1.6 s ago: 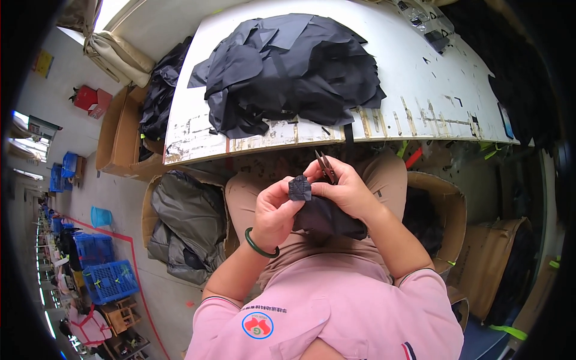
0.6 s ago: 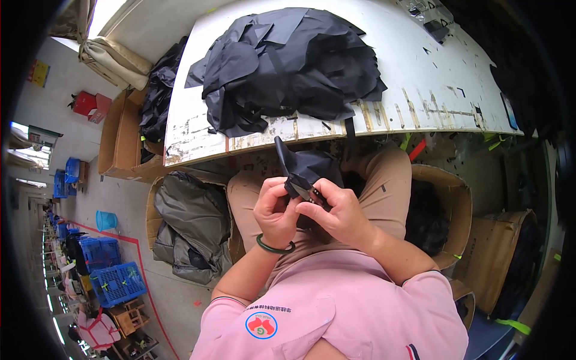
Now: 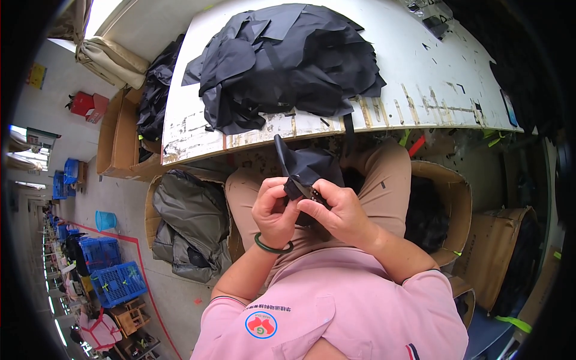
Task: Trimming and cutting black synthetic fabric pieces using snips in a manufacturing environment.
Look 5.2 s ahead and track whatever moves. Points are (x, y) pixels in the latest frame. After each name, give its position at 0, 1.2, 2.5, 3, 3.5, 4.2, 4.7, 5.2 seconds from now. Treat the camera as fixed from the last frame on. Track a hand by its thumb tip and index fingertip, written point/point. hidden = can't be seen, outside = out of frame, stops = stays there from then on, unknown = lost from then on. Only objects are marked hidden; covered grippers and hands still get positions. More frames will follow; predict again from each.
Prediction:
metal thread snips: (312, 194) (329, 190) (332, 189) (339, 184) (333, 181) (329, 205) (328, 212) (328, 215)
black fabric piece: (308, 172) (306, 189) (316, 201) (312, 183) (324, 218) (319, 239) (321, 245) (322, 247)
left hand: (300, 196)/(295, 190) (292, 199)/(292, 194) (305, 211)/(308, 204) (301, 199)/(299, 193) (305, 214)/(306, 209) (284, 217)/(298, 213) (290, 223)/(302, 220) (291, 225)/(302, 223)
right hand: (302, 205)/(309, 200) (319, 207)/(334, 202) (327, 207)/(345, 199) (322, 197)/(325, 197) (318, 195)/(335, 194) (329, 222)/(336, 199) (329, 230)/(334, 206) (331, 233)/(336, 209)

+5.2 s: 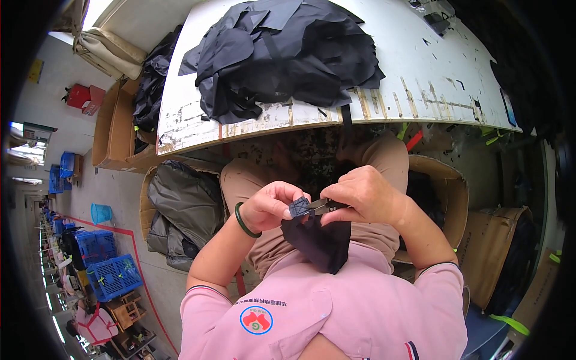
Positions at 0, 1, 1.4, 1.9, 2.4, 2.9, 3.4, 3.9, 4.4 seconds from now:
metal thread snips: (325, 205) (325, 211) (325, 213) (336, 197) (335, 210) (333, 215) (332, 218) (335, 184) (331, 185)
black fabric piece: (318, 238) (318, 240) (318, 241) (319, 235) (318, 236) (317, 239) (317, 241) (316, 199) (316, 193)
left hand: (287, 215)/(298, 213) (288, 220)/(299, 216) (289, 221)/(299, 218) (294, 222)/(302, 216) (300, 228)/(307, 223) (304, 229)/(311, 226) (305, 233)/(311, 230) (307, 190)/(310, 182) (311, 189)/(314, 184)
right hand: (327, 224)/(333, 200) (327, 221)/(341, 205) (328, 222)/(338, 206) (336, 216)/(343, 202) (339, 230)/(349, 212) (336, 233)/(347, 213) (335, 234)/(346, 215) (328, 203)/(346, 187) (325, 205)/(345, 191)

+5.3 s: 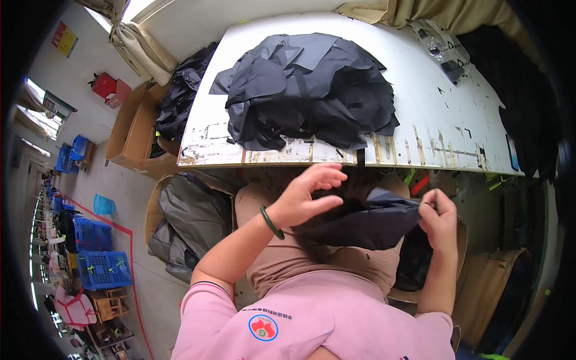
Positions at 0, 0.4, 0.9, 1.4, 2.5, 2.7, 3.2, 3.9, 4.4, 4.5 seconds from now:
metal thread snips: hidden hidden hidden (282, 169) (453, 183) (441, 171) (394, 163) (427, 159) (423, 156) (423, 156)
black fabric piece: (371, 223) (417, 252) hidden hidden hidden hidden hidden hidden hidden hidden
black fabric piece: (259, 81) (259, 78) (200, 85) (224, 176) (390, 167) (371, 177) (330, 187) (336, 202) (334, 217) (335, 218)
left hand: (334, 196)/(337, 175) (278, 98)/(270, 90) (184, 109)/(189, 103) (250, 215)/(258, 205) (364, 201)/(362, 170) (343, 188)/(349, 173) (304, 186)/(302, 165) (309, 194)/(307, 148) (320, 210)/(334, 187) (321, 207)/(332, 185)
right hand: (421, 207)/(427, 210) (471, 269)/(471, 273) (471, 205)/(466, 206) (278, 173)/(271, 175) (413, 158)/(430, 144) (409, 162)/(414, 146) (374, 173)/(380, 144) (401, 167)/(405, 134) (397, 160)/(406, 125) (397, 163)/(405, 128)

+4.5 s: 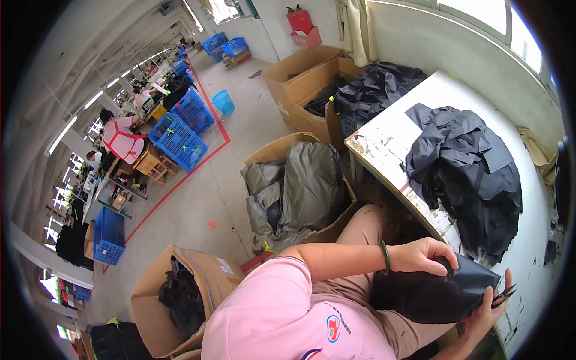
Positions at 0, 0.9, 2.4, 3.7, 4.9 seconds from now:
metal thread snips: (502, 296) (460, 292) (456, 281) (427, 267) (425, 270)
black fabric piece: (441, 291) (442, 270) (418, 287) (428, 258) (421, 262)
left hand: (440, 276)/(458, 269) (430, 260)/(433, 253) (430, 285)/(433, 278) (419, 252)/(421, 248) (414, 266)/(417, 261)
right hand: (490, 287)/(508, 269) (450, 279)/(469, 264) (444, 281)/(448, 286) (421, 273)/(417, 279) (417, 273)/(421, 277)

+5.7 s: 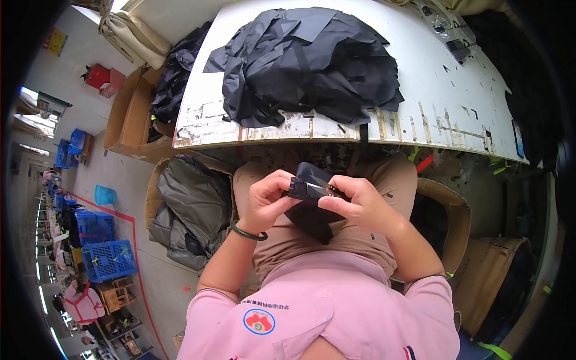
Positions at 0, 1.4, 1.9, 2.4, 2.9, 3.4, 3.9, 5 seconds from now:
metal thread snips: (328, 191) (336, 223) (338, 227) (335, 211) (337, 202) (337, 204) (347, 192) hidden
black fabric piece: (311, 203) (315, 242) (312, 248) (316, 241) (321, 215) (320, 216) (323, 213) hidden
left hand: (299, 201)/(301, 194) (299, 233)/(303, 231) (301, 241)/(305, 238) (311, 228)/(318, 223) (318, 202)/(323, 194) (320, 206)/(322, 199) (321, 206)/(325, 198) (178, 115)/(179, 100)
right hand: (320, 204)/(332, 202) (336, 242)/(346, 224) (331, 246)/(341, 227) (334, 231)/(345, 215) (330, 218)/(348, 203) (331, 221)/(349, 208) (337, 216)/(351, 201) (468, 197)/(465, 197)

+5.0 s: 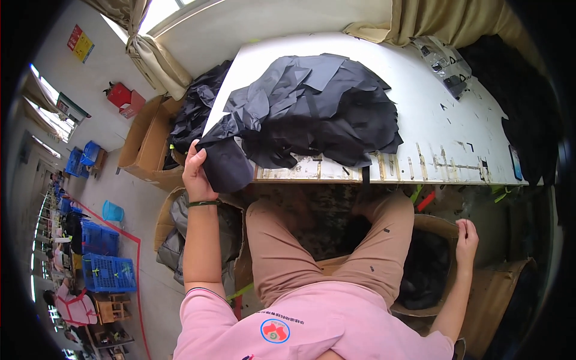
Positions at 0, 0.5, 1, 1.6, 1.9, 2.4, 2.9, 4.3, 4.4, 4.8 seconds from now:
metal thread snips: hidden hidden hidden (367, 196) (355, 193) (377, 212) (345, 213) stops
black fabric piece: (225, 157) (279, 272) (325, 191) (337, 190) (327, 201) (324, 214) (325, 237) (330, 249) (333, 250) (332, 253)
left hand: (204, 152)/(205, 139) (290, 250)/(285, 247) (317, 228)/(306, 196) (326, 211)/(322, 199) (314, 205)/(317, 200) (303, 210)/(304, 212) (314, 224)/(317, 215) (318, 242)/(322, 236) (317, 241)/(322, 235) (317, 241)/(319, 240)
right hand: (463, 225)/(460, 227) (328, 238)/(322, 224) (341, 194)/(352, 191) (338, 198)/(353, 193) (340, 202)/(344, 182) (350, 208)/(359, 193) (330, 222)/(335, 219) (331, 225)/(332, 226) (332, 228)/(331, 222) (329, 230)/(330, 218)

